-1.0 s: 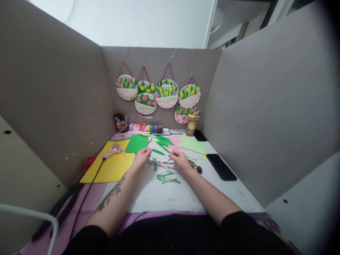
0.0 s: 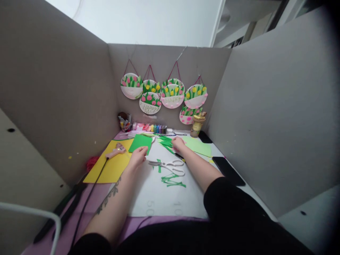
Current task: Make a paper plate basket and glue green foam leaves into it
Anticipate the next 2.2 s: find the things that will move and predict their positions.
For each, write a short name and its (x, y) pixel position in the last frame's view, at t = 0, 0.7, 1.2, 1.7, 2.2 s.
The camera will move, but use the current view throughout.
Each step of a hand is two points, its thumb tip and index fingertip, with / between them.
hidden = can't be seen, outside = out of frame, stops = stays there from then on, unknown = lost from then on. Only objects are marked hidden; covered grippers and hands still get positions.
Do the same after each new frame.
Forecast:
black and yellow utility knife: (200, 160) (197, 151) (196, 145) (200, 147) (200, 147)
white scissors: (169, 166) (169, 166) (169, 166) (168, 166) (194, 145)
green foam scraps: (172, 180) (172, 180) (172, 180) (172, 180) (180, 178)
left hand: (148, 147)/(147, 151) (154, 164)/(155, 163) (154, 164)/(155, 164) (145, 163)/(147, 162) (183, 179)/(175, 163)
right hand: (171, 142)/(172, 143) (194, 154)/(194, 150) (194, 147)/(193, 145) (178, 171)/(176, 168) (196, 154)/(195, 152)

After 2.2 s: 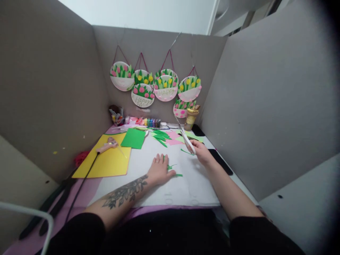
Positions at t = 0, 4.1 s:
white scissors: (185, 138) (182, 158)
left hand: (175, 171)/(168, 156) (140, 152)/(139, 149)

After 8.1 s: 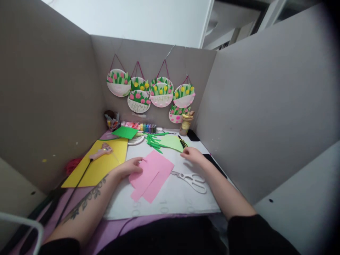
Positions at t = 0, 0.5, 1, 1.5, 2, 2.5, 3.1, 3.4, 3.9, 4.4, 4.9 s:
black and yellow utility knife: (184, 145) (189, 143) (196, 142) (199, 145) hidden hidden hidden hidden hidden hidden hidden
large light green foam sheet: (172, 142) (172, 142) (172, 142) (171, 142) (192, 139) (193, 145) stops
right hand: (181, 156)/(184, 156) (195, 145)/(194, 143) (196, 145)/(196, 143) (181, 148)/(181, 144) (192, 148)/(190, 148) (181, 140)/(180, 141) (167, 144)/(163, 142) (167, 142)/(166, 140) (157, 147)/(154, 147) (162, 146)/(160, 142) (162, 150)/(161, 146)

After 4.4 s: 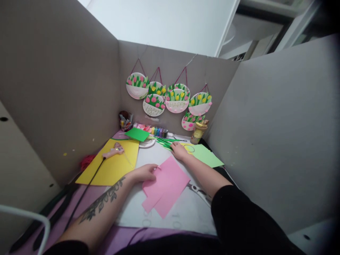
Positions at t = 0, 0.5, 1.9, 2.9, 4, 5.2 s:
dark green foam sheet: (138, 134) (138, 134) (138, 134) (138, 134) (145, 126) (167, 166)
pink foam sheets: (165, 186) (168, 180) (208, 155) (215, 160) stops
paper plate holding craft supplies: (147, 142) (147, 142) (147, 142) hidden (150, 134) (176, 169)
left hand: (153, 180)/(161, 174) (155, 173)/(161, 167) (155, 162)/(153, 159) (155, 168)/(154, 166) (151, 168)/(152, 168) (155, 164)/(151, 152)
right hand: (172, 151)/(171, 147) (175, 157)/(172, 153) (219, 154)/(223, 150) unknown

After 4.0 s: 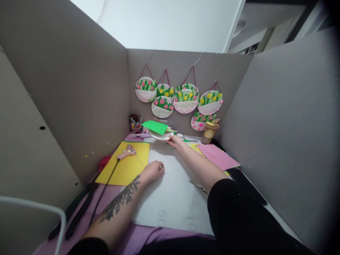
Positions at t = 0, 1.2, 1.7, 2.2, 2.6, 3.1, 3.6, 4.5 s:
dark green foam sheet: (155, 127) (175, 166) (178, 166) (213, 150) stops
small light green foam piece: hidden (192, 186) (192, 186) (192, 186) (188, 187) (215, 156) stops
paper plate holding craft supplies: (160, 135) (189, 169) stops
left hand: (162, 169)/(163, 168) (167, 164)/(162, 153) (167, 161)/(165, 155) (176, 167)/(174, 165) (175, 168)/(174, 166) (169, 162)/(169, 163) (167, 165)/(167, 161) (168, 165)/(168, 162)
right hand: (167, 137)/(167, 135) (184, 165)/(186, 161) (190, 167)/(188, 161) (213, 152)/(215, 150) (188, 184)/(184, 171) (211, 155)/(212, 152) (196, 171)/(193, 171) (195, 164)/(196, 159)

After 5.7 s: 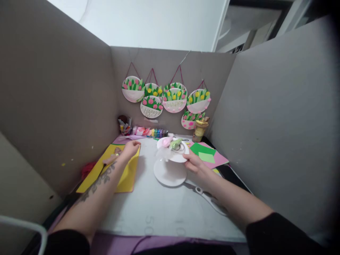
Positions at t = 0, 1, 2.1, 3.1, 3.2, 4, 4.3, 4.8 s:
white scissors: (204, 195) (204, 195) (204, 195) (204, 195) (206, 198) (220, 185) stops
paper plate holding craft supplies: (173, 149) (151, 138) (145, 138) (145, 144) stops
empty white paper plate: (170, 172) (170, 172) (170, 172) (171, 168) (170, 171) (169, 168) (168, 165) (168, 163)
lilac craft bundle: (134, 137) (139, 135) (146, 139) (146, 144) stops
left hand: (139, 146)/(140, 145) (134, 137)/(134, 135) (143, 143)/(144, 142) (171, 186)/(172, 172) (172, 193)/(175, 179) (158, 171)/(158, 156) (158, 166)/(156, 154) (155, 163)/(155, 155)
right hand: (180, 156)/(178, 144) (156, 148)/(155, 138) (147, 148)/(146, 142) (190, 181)/(192, 175) (194, 192)/(194, 184) (183, 170)/(181, 165) (184, 167)/(183, 158) (184, 168)/(184, 156)

